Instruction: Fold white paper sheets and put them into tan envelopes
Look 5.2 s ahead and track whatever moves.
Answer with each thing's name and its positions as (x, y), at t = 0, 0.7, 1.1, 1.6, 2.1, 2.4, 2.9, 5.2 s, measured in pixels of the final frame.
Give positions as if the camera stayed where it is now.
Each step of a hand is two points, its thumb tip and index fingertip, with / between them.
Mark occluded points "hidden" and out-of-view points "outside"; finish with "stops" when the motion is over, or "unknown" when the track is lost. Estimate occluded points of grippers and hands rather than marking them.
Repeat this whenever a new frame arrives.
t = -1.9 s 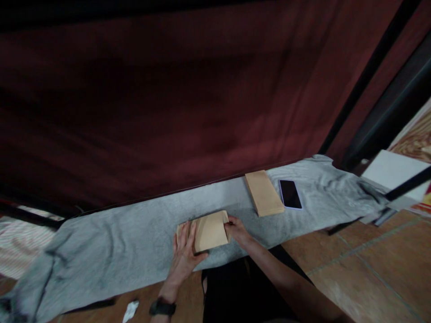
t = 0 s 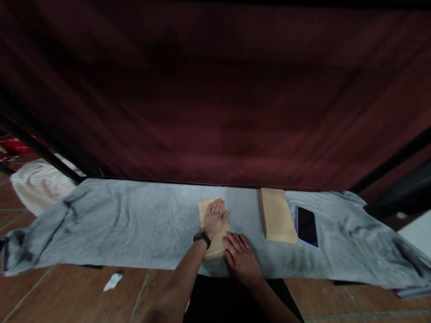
tan paper envelope: (214, 228) (214, 226) (214, 226) (214, 226) (214, 220) (224, 220) (224, 223) (278, 214)
left hand: (226, 214)/(224, 203) (214, 258)/(220, 249) (212, 252)/(217, 247) (206, 252)/(204, 240) (218, 242)/(208, 226) (229, 240)/(229, 229) (226, 241)/(229, 229) (269, 219)/(269, 212)
right hand: (227, 253)/(221, 240) (231, 252)/(224, 244) (220, 263)/(215, 249) (231, 262)/(229, 245) (228, 248)/(224, 237) (232, 245)/(230, 249) (234, 252)/(231, 238) (307, 231)/(305, 222)

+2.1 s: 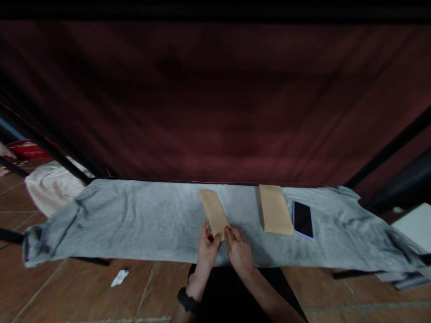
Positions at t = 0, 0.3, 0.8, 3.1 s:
tan paper envelope: (215, 214) (224, 213) (224, 217) (275, 208)
left hand: (219, 232)/(210, 219) (229, 231)/(230, 221) (227, 232)/(229, 222) (267, 212)/(267, 206)
right hand: (228, 239)/(225, 229) (232, 235)/(231, 239) (234, 242)/(231, 229) (303, 222)/(301, 214)

